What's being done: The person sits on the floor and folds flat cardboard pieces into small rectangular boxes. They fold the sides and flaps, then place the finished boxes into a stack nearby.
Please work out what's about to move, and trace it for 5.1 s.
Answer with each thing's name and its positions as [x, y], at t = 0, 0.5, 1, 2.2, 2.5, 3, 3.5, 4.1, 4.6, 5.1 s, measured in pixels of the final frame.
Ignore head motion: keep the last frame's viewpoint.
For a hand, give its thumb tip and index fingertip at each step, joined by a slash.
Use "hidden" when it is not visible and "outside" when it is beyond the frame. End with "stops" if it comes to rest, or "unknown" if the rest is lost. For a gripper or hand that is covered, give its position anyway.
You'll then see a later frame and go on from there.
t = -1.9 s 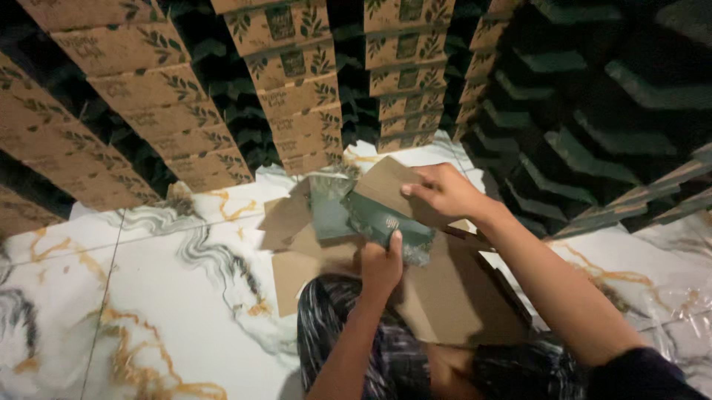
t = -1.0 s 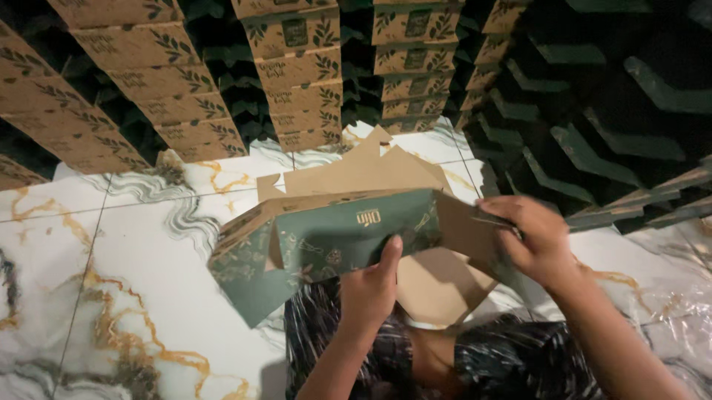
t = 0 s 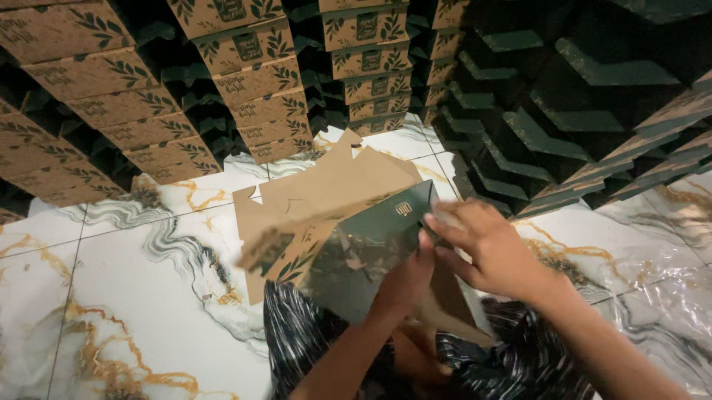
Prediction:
green and brown printed cardboard box: [373, 256] [393, 237] [393, 227] [384, 235] [382, 238] [388, 238] [390, 243] [399, 254] [392, 233] [397, 248]
left hand: [428, 248]/[420, 252] [436, 234]/[429, 231] [432, 237]/[426, 244] [418, 286]/[419, 278] [401, 224]/[409, 226] [403, 215]/[403, 218] [431, 237]/[428, 239] [445, 254]/[448, 247] [448, 238]/[446, 235] [393, 276]/[407, 270]
right hand: [441, 252]/[427, 213] [451, 205]/[452, 200] [447, 233]/[447, 226] [419, 258]/[425, 228] [435, 297]/[429, 255] [466, 284]/[465, 267] [465, 269]/[464, 256] [427, 252]/[434, 213] [431, 197]/[427, 185] [440, 211]/[448, 212]

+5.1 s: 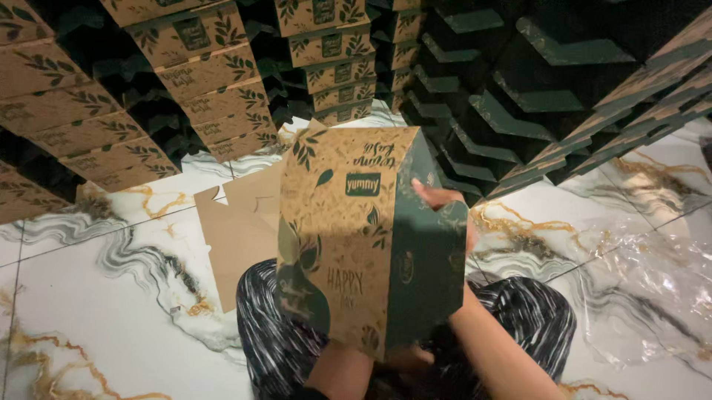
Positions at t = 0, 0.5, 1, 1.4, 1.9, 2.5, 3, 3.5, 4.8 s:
green and brown printed cardboard box: [373, 239] [370, 252] [376, 223] [377, 239] [385, 241] [384, 229] stops
left hand: [371, 266]/[385, 258] [356, 262]/[371, 253] [436, 238]/[438, 235] [391, 238]/[378, 245] [383, 259]/[340, 232] [363, 267]/[365, 229] [377, 275]/[365, 227] [373, 282]/[364, 234] [379, 264]/[371, 236]
right hand: [413, 199]/[420, 199] [404, 210]/[411, 201] [420, 207]/[425, 193] [430, 222]/[425, 220] [412, 233]/[417, 229] [412, 265]/[408, 235] [421, 268]/[420, 232] [422, 267]/[419, 240] [430, 243]/[449, 233]

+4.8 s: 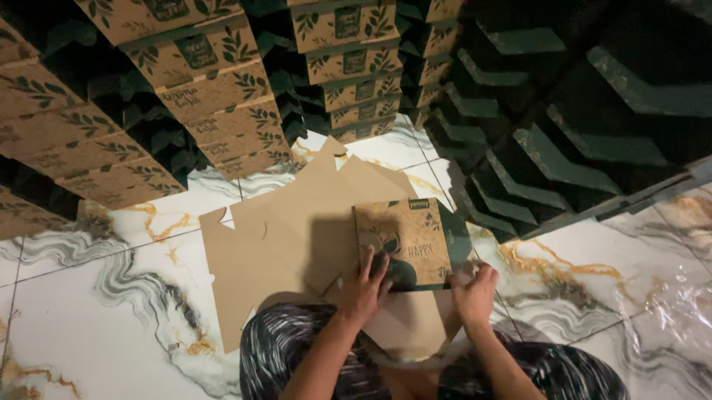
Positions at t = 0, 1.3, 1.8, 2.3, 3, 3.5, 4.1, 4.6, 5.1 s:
green and brown printed cardboard box: [403, 244] outside outside hidden hidden hidden hidden hidden hidden
green and brown printed cardboard box: [254, 264] [254, 264] [254, 264] [254, 264] [254, 264] [254, 264] [254, 264] [279, 256] [280, 260]
bunch of flat brown cardboard sheets: [339, 228] [339, 228] [339, 228] [339, 228] [339, 228] [348, 242] [370, 259] [406, 247] [418, 242]
left hand: [393, 285]/[386, 254] outside outside [528, 36]/[485, 28] [350, 175]/[359, 185] [343, 256]/[347, 254] [234, 288]/[233, 284] [267, 281]/[253, 278] [268, 294]/[258, 284]

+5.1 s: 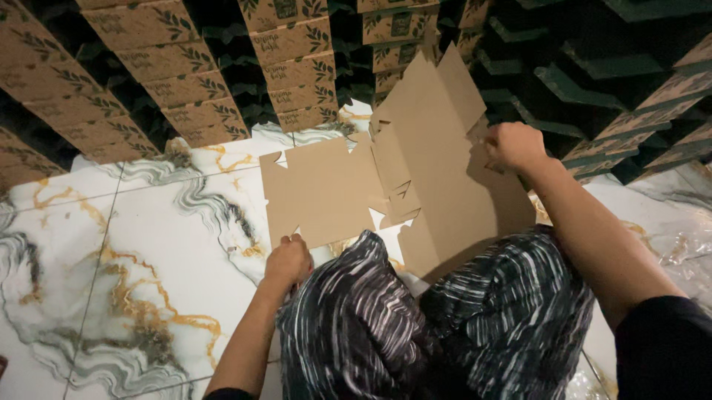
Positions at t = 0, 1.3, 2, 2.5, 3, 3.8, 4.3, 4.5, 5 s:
green and brown printed cardboard box: [323, 194] [323, 191] [333, 162] [341, 190] [341, 190] [387, 164] [377, 184] [363, 193] [352, 176]
bunch of flat brown cardboard sheets: [445, 167] [441, 151] [415, 177] stops
left hand: [302, 251]/[294, 243] [285, 147]/[281, 160] [361, 163]/[359, 155] [388, 195]/[401, 195] [390, 194]/[401, 207] [445, 166]/[435, 169] [416, 179]/[415, 175] [397, 193]/[397, 190] [398, 195]/[399, 202]
right hand: [485, 145]/[489, 142] [484, 135]/[469, 119] [438, 185]/[425, 167] [398, 201]/[390, 175] [401, 200]/[392, 183] [445, 144]/[437, 116] [440, 178]/[440, 163] [417, 187]/[414, 173] [406, 186]/[401, 173]

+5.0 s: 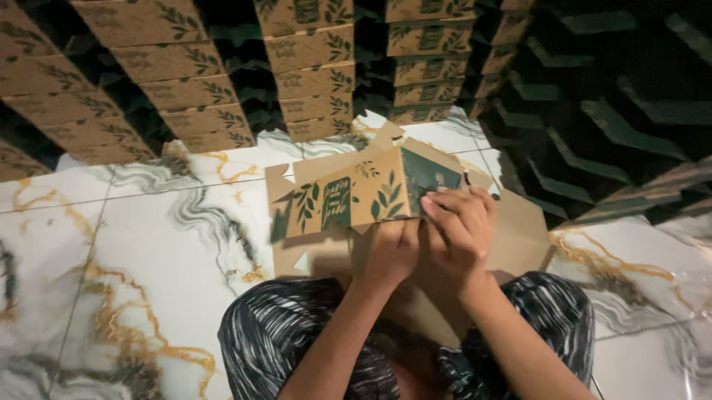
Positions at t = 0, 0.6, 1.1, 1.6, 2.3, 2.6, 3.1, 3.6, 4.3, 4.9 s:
green and brown printed cardboard box: [378, 217] [337, 178] [324, 233] [336, 229] [349, 230] [355, 226] [352, 233] [353, 229] [363, 233] [365, 207]
left hand: [413, 219]/[412, 226] [427, 226]/[420, 216] [331, 197]/[336, 203] [380, 198]/[379, 198] [378, 221]/[373, 221] [387, 221]/[382, 221] [392, 224]/[395, 228] [390, 219]/[396, 218] [402, 228]/[405, 214] [399, 211]/[397, 197]
right hand: [425, 215]/[422, 202] [467, 196]/[456, 144] [398, 263]/[398, 223] [403, 260]/[419, 220] [430, 250]/[427, 240] [428, 250]/[423, 243] [418, 236]/[413, 227] [423, 235]/[420, 226] [363, 241]/[356, 205] [399, 196]/[409, 191]

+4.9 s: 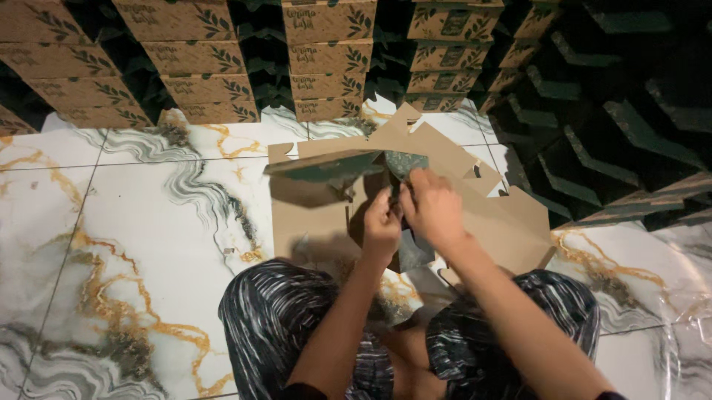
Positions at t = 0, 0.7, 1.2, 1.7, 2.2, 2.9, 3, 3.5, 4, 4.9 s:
green and brown printed cardboard box: [367, 194] [364, 216] [365, 200] [386, 220] [388, 212] [389, 209] [389, 211] [391, 210] [395, 185] [461, 146]
left hand: [400, 201]/[399, 187] [397, 201]/[392, 189] [430, 208]/[431, 188] [382, 232]/[375, 221] [382, 257]/[356, 204] [377, 255]/[373, 210] [380, 260]/[373, 210] [374, 225]/[350, 210] [364, 210]/[351, 192] [367, 242]/[352, 240]
right hand: [403, 186]/[414, 181] [410, 211]/[415, 201] [418, 210]/[424, 192] [485, 220]/[485, 216] [420, 218]/[433, 197] [406, 262]/[410, 218] [406, 261]/[408, 218] [421, 223]/[432, 210] [437, 218]/[437, 207] [511, 154]/[500, 161]

